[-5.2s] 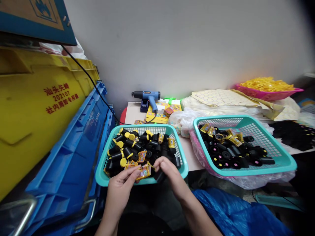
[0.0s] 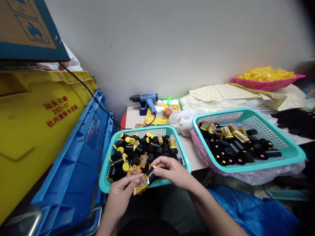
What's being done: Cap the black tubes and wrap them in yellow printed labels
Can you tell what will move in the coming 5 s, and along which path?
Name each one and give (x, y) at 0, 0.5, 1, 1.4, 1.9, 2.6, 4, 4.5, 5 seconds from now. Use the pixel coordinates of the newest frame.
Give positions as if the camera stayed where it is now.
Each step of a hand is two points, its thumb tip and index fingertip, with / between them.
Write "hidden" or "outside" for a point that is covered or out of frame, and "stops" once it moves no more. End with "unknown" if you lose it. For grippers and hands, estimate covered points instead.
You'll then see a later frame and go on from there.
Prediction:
black tube with yellow cap: (150, 175) (148, 176) (149, 184) (221, 141) (243, 152) stops
yellow printed label sleeve: (141, 184) (143, 181) (146, 185) (220, 140) (244, 152) stops
black tube with yellow cap: hidden hidden hidden hidden hidden (166, 167) (156, 166) (156, 166) (155, 173)
yellow printed label sleeve: hidden hidden hidden hidden hidden (144, 165) (141, 168) (142, 168) (148, 178)
left hand: (140, 179)/(142, 177) (144, 177)/(146, 175) (154, 188)/(151, 177) (147, 183)/(152, 173) (131, 170)/(133, 168) (144, 171)/(140, 177) (134, 169)/(133, 166) (137, 171)/(137, 168) (146, 178)/(146, 175)
right hand: (152, 171)/(152, 169) (151, 179)/(152, 170) (156, 179)/(149, 168) (209, 148)/(216, 134) (127, 154)/(128, 147) (162, 153)/(160, 169) (160, 163)/(154, 161) (161, 163)/(157, 159) (157, 170)/(156, 168)

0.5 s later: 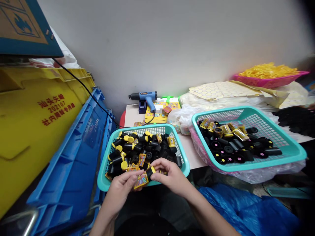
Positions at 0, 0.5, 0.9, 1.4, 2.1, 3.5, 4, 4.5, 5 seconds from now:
black tube with yellow cap: (147, 175) (147, 183) (220, 140) (242, 151) stops
yellow printed label sleeve: (141, 180) (144, 184) (219, 139) (244, 151) stops
black tube with yellow cap: hidden hidden hidden hidden (164, 166) (154, 165) (153, 165) (153, 172) (148, 178)
yellow printed label sleeve: hidden hidden hidden hidden (142, 163) (139, 167) (140, 167) (146, 177) (145, 180)
left hand: (141, 176)/(144, 174) (151, 187)/(148, 177) (145, 182)/(149, 172) (128, 169)/(131, 167) (142, 170)/(138, 176) (131, 169)/(131, 165) (134, 170)/(135, 167) (144, 177)/(144, 174) (151, 182)/(150, 172)
right hand: (149, 178)/(150, 169) (153, 179)/(147, 167) (207, 147)/(215, 133) (125, 153)/(126, 146) (160, 152)/(158, 168) (157, 162)/(151, 160) (159, 162)/(155, 158) (155, 169)/(154, 167) (155, 168)/(146, 163)

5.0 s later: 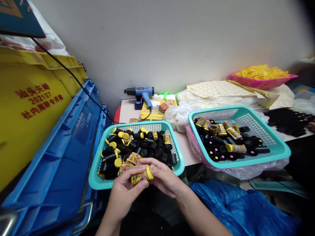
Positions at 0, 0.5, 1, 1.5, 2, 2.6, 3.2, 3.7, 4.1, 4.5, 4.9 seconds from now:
black tube with yellow cap: (143, 176) (198, 137) (233, 134) (233, 134) (233, 134) (233, 134) (233, 134) hidden hidden hidden hidden
yellow printed label sleeve: (139, 178) (196, 136) (233, 134) (233, 134) (233, 134) (233, 134) (233, 134) hidden hidden hidden hidden
black tube with yellow cap: hidden hidden hidden hidden (153, 155) (138, 166) (136, 173) (220, 126) (224, 125) stops
yellow printed label sleeve: hidden hidden (140, 158) (123, 163) (120, 167) (126, 170) (132, 174) (220, 125) (224, 125) stops
yellow printed label sleeve: hidden hidden hidden hidden hidden hidden hidden hidden (136, 156) (121, 160) (122, 163)
left hand: (145, 180)/(145, 169) (138, 171)/(141, 161) (140, 158)/(138, 150) (122, 163)/(117, 160) (116, 167)/(116, 161) (120, 167)/(121, 165) (139, 176)/(136, 168) (135, 158)/(134, 156) (132, 155)/(133, 157) (120, 157)/(113, 147) (119, 162)/(120, 159)
right hand: (151, 166)/(142, 161) (202, 146)/(202, 136) (156, 157)/(155, 155) (144, 156)/(138, 150) (155, 157)/(154, 150) (138, 170)/(140, 160) (142, 170)/(136, 163) (201, 132)/(212, 120) (148, 139)/(147, 141) (128, 147)/(128, 139) (141, 152)/(139, 145)

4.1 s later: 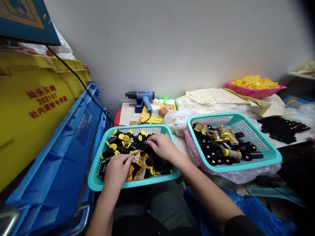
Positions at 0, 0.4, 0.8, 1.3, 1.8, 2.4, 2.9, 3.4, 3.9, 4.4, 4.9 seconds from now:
black tube with yellow cap: hidden hidden (139, 152) (140, 163) (137, 172) hidden hidden hidden hidden hidden hidden
yellow printed label sleeve: (136, 157) (122, 161) (123, 164) (133, 164) (134, 173) hidden hidden hidden hidden hidden hidden
black tube with yellow cap: hidden hidden hidden hidden hidden hidden hidden (162, 150) (151, 159) (149, 156) (145, 163)
yellow printed label sleeve: hidden hidden hidden hidden hidden hidden hidden (134, 159) (139, 160) (137, 161) (139, 166)
left hand: (132, 156)/(133, 159) (122, 158)/(114, 148) (120, 163)/(121, 161) (129, 165)/(129, 160) (146, 177)/(140, 168) (125, 154)/(125, 151) (131, 158)/(132, 157) (131, 158)/(132, 154) (140, 167)/(132, 150) (134, 166)/(134, 162) (141, 168)/(141, 159)
right hand: (148, 142)/(147, 143) (128, 149)/(129, 141) (142, 153)/(141, 147) (144, 167)/(142, 159) (146, 166)/(139, 156) (194, 128)/(207, 120) (135, 140)/(137, 134) (162, 144)/(156, 147) (137, 161)/(140, 165) (155, 157)/(151, 150) (147, 168)/(144, 158)

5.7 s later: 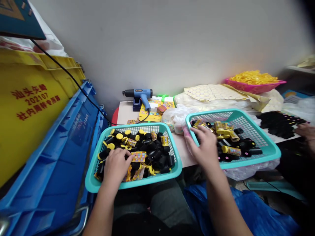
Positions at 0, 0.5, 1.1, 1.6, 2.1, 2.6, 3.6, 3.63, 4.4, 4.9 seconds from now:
black tube with yellow cap: hidden hidden (146, 153) (146, 159) (145, 158) (142, 164) hidden hidden hidden hidden
yellow printed label sleeve: (139, 157) (139, 155) (131, 161) (136, 160) (136, 162) (137, 166) hidden hidden hidden hidden
black tube with yellow cap: hidden hidden hidden hidden hidden hidden (141, 138) (140, 138) (142, 147) (148, 159)
yellow printed label sleeve: hidden hidden hidden hidden hidden hidden (135, 154) (134, 154) (124, 161) (134, 162)
left hand: (133, 154)/(129, 156) (131, 154)/(133, 155) (121, 158)/(126, 156) (133, 160)/(132, 158) (134, 160)/(137, 156) (142, 167)/(141, 159) (134, 155)/(135, 156) (133, 155)/(134, 154) (124, 162)/(118, 160) (130, 160)/(130, 161)
right hand: (187, 136)/(191, 128) (142, 132)/(139, 130) (136, 149)/(136, 152) (143, 150)/(142, 155) (148, 160)/(146, 153) (148, 159)/(142, 154) (141, 142)/(142, 140) (140, 143)/(141, 140) (138, 138)/(134, 144) (140, 156)/(143, 159)

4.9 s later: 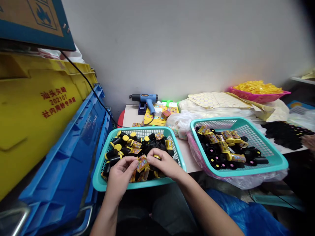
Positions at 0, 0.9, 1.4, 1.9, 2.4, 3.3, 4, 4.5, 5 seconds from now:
black tube with yellow cap: (156, 161) (148, 168) (202, 141) (248, 152) stops
yellow printed label sleeve: (142, 163) (144, 169) (201, 140) (250, 153) stops
black tube with yellow cap: hidden hidden hidden hidden (155, 151) (163, 160) (154, 161) (150, 166) (166, 165)
yellow printed label sleeve: hidden hidden hidden hidden (139, 159) (146, 158) (144, 163) (146, 167) (164, 164)
left hand: (138, 161)/(137, 162) (151, 170)/(149, 163) (145, 167)/(148, 162) (135, 154)/(137, 150) (132, 159)/(138, 161) (140, 159)/(138, 156) (145, 164)/(143, 158) (150, 169)/(148, 163) (155, 177)/(152, 159)
right hand: (147, 158)/(150, 161) (154, 168)/(149, 157) (196, 145)/(199, 135) (147, 140)/(144, 141) (149, 143)/(151, 154) (162, 151)/(161, 155) (157, 162)/(156, 156) (154, 167)/(154, 162) (172, 168)/(165, 159)

